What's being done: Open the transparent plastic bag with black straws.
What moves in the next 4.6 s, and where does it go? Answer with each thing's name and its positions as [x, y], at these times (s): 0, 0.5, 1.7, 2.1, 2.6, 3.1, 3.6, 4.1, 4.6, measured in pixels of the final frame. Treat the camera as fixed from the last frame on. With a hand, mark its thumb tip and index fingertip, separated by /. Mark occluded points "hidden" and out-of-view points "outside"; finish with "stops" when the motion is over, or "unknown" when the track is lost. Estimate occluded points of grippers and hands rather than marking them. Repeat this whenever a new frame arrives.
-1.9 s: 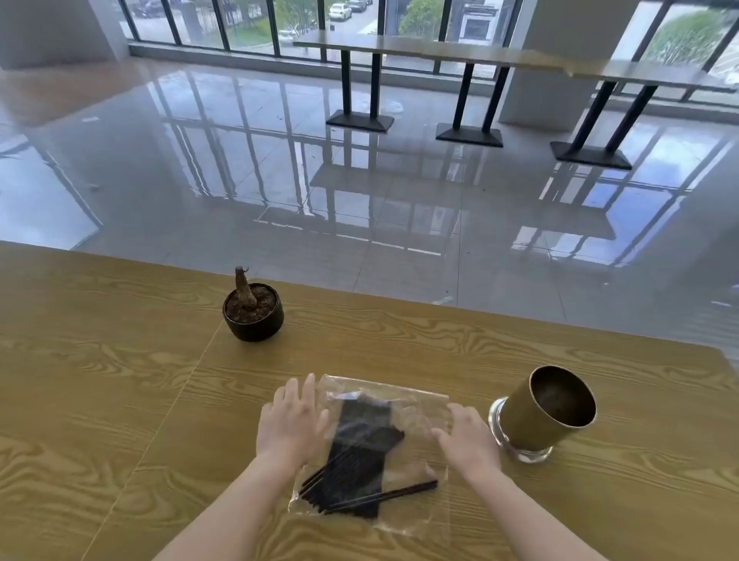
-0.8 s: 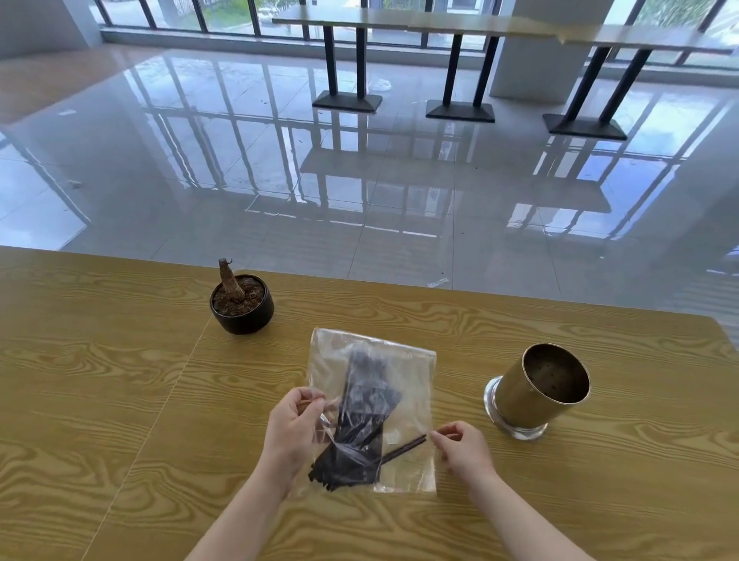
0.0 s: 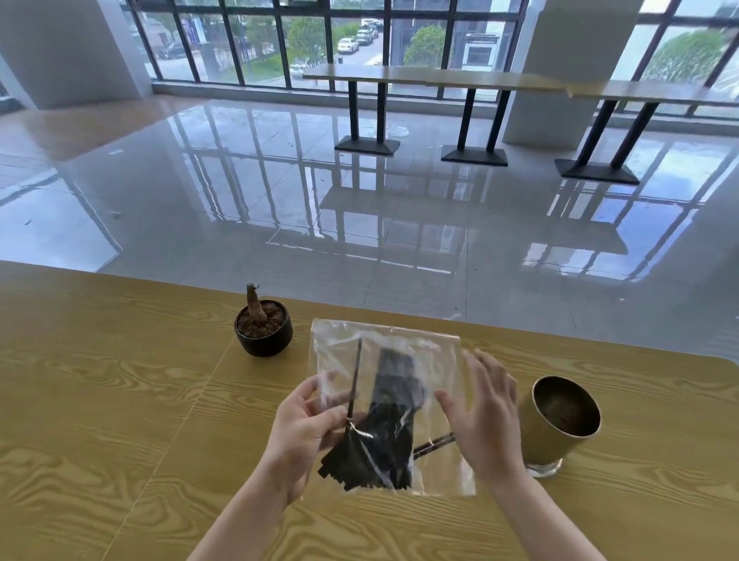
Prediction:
transparent plastic bag: [390, 408] [401, 393] [402, 403] [395, 393] [389, 392] [405, 342] [422, 342] [457, 382] [458, 338]
bundle of black straws: [382, 428] [384, 448] [406, 448] [384, 440] [390, 428] [403, 394] [416, 394] [449, 435] [465, 392]
left hand: [344, 414]/[342, 376] [367, 411]/[370, 366] [396, 413]/[380, 352] [377, 409]/[366, 347] [364, 408]/[360, 353] [358, 389]/[351, 344] [314, 352]/[279, 325] [450, 335]/[441, 292] [424, 339]/[424, 339]
right hand: [438, 393]/[461, 354] [366, 400]/[365, 368] [404, 335]/[402, 340] [389, 426]/[404, 332] [444, 335]/[451, 293] [495, 263]/[497, 278] [445, 265]/[451, 287] [444, 280]/[454, 306] [519, 248]/[528, 267]

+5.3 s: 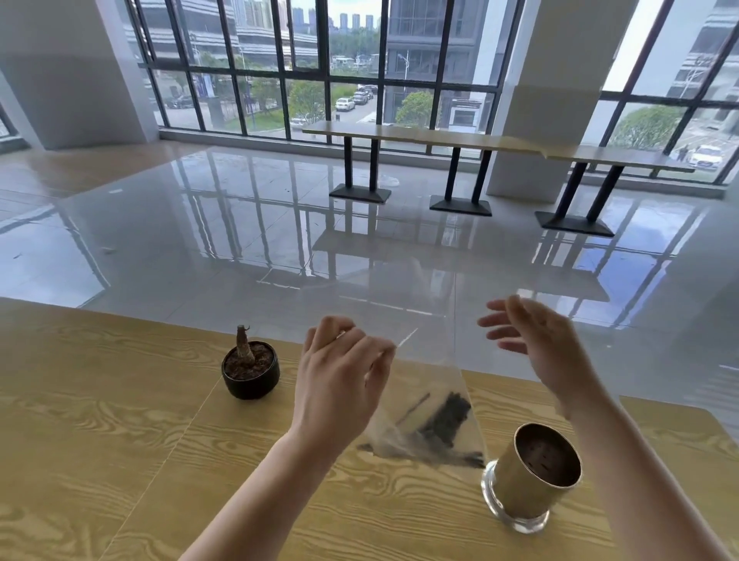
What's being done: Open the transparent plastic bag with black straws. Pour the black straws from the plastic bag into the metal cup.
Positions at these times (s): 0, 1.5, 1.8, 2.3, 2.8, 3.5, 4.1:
transparent plastic bag: [418, 376] [328, 352] [341, 344] [345, 335] [399, 324] [635, 428] [736, 465]
bundle of black straws: [436, 431] [362, 406] [367, 403] [370, 400] [435, 388] [701, 514] outside
left hand: [387, 351]/[385, 352] [273, 389]/[315, 388] [311, 377]/[345, 360] [354, 364]/[349, 348] [400, 347]/[401, 341] [635, 447]/[622, 442] [737, 512]/outside
right hand: [513, 303]/[485, 312] [435, 346]/[422, 350] [417, 334]/[422, 331] [452, 329]/[445, 317] [509, 385]/[497, 385] outside outside

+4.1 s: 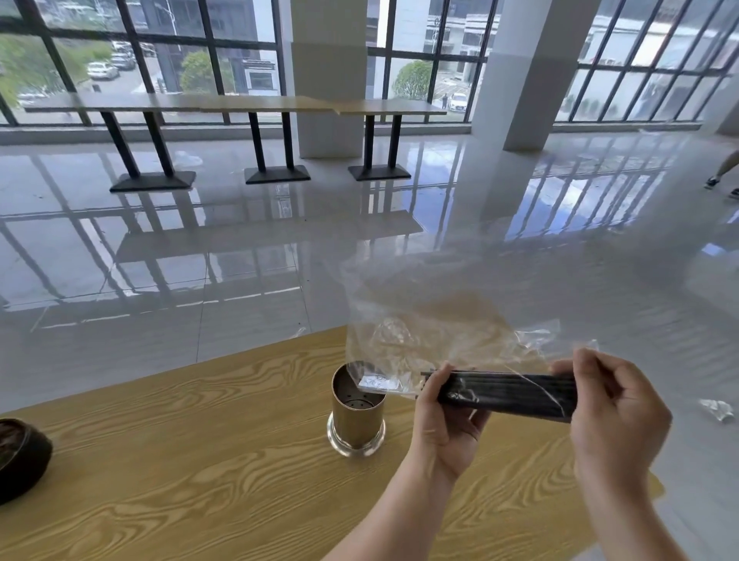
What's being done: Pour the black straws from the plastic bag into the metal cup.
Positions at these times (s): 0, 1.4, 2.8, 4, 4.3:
transparent plastic bag: [456, 335] [403, 295] [454, 255] [170, 391] [170, 469]
bundle of black straws: [502, 393] [360, 383] stops
left hand: [464, 368]/[472, 376] [403, 345]/[436, 358] [411, 336]/[404, 334] [50, 477]/[13, 458] [62, 548]/[51, 544]
right hand: [589, 349]/[573, 357] [485, 308]/[486, 312] [558, 253]/[561, 251] [268, 391]/[268, 390] [258, 445]/[251, 443]

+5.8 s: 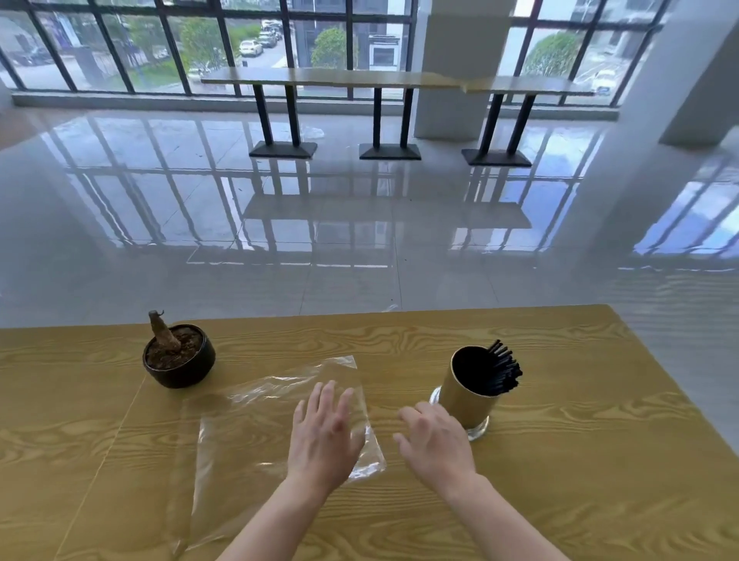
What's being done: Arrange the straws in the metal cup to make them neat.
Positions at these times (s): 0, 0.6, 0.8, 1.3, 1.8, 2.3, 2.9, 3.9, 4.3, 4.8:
bundle of black straws: [490, 369] [490, 369] [490, 369] [499, 359] [495, 350] [489, 346] [497, 341] [511, 332] [524, 320] [567, 309]
small bunch of black straws: hidden hidden hidden hidden hidden hidden hidden hidden [467, 338] [463, 310]
left hand: [363, 423]/[348, 385] [486, 399]/[474, 354] [488, 383]/[468, 337] [477, 354]/[479, 329] [470, 344]/[477, 357] [462, 344]/[456, 330] [468, 341]/[466, 333] [472, 335]/[473, 334] [467, 319]/[469, 319] [433, 273]/[436, 264]
right hand: [394, 427]/[399, 412] [501, 400]/[534, 380] [493, 386]/[534, 357] [488, 361]/[504, 358] [476, 343]/[490, 344] [477, 354]/[485, 325] [484, 342]/[485, 325] [490, 334]/[488, 324] [496, 332]/[493, 323] [514, 338]/[509, 329]

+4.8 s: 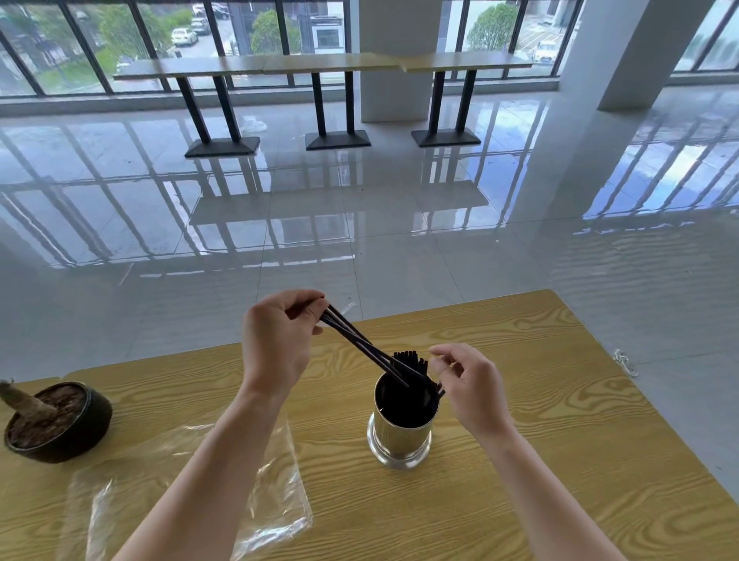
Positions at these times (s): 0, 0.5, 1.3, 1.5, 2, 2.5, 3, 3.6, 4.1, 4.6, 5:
small bunch of black straws: [364, 345] [368, 323] [421, 358] [420, 374] [412, 345] hidden hidden hidden hidden hidden hidden
left hand: [325, 303]/[325, 293] [302, 307]/[298, 300] [439, 351]/[415, 311] [434, 348]/[427, 338] [429, 317]/[427, 306] [395, 362]/[397, 361] [391, 377]/[385, 351] [390, 371]/[386, 353] [397, 358]/[393, 343] [400, 354]/[406, 356] [394, 337]/[396, 335]
right hand: [435, 360]/[430, 351] [396, 352]/[366, 353] [397, 342]/[406, 367] [396, 361]/[405, 371] [388, 338]/[404, 356] [417, 391]/[419, 371] [433, 386]/[441, 361] [421, 357]/[416, 355] [409, 351]/[408, 350] [417, 349]/[412, 340] [424, 343]/[420, 335]

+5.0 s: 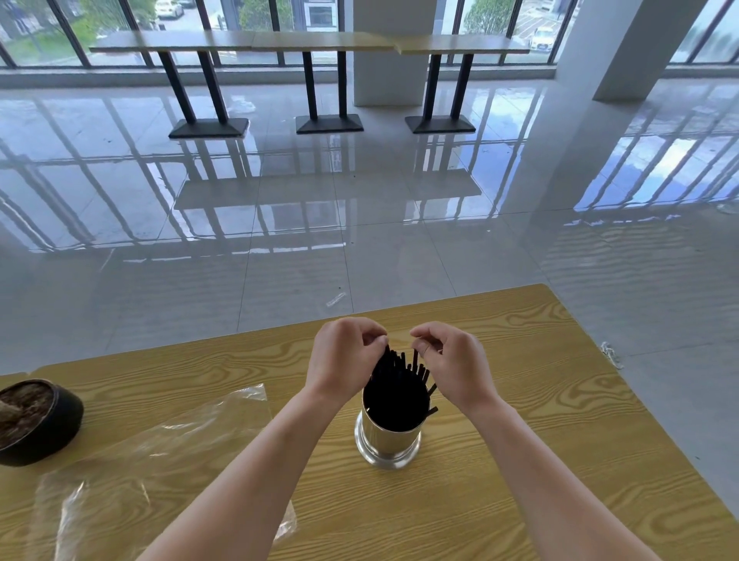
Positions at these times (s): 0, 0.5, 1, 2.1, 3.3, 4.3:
pair of black straws: [382, 362] [322, 287] [396, 315] [343, 324] [370, 343] [342, 327]
single black straw: [415, 364] [450, 334] [388, 398] [405, 313] [371, 340] [359, 317]
left hand: [384, 335]/[386, 334] [247, 274]/[245, 268] [334, 350]/[331, 344] [336, 347]/[355, 352] [375, 357]/[389, 377] [352, 338]/[374, 340]
right hand: [416, 341]/[411, 333] [486, 286]/[484, 276] [426, 312]/[432, 295] [476, 299]/[472, 298] [396, 293]/[404, 249] [417, 357]/[421, 357]

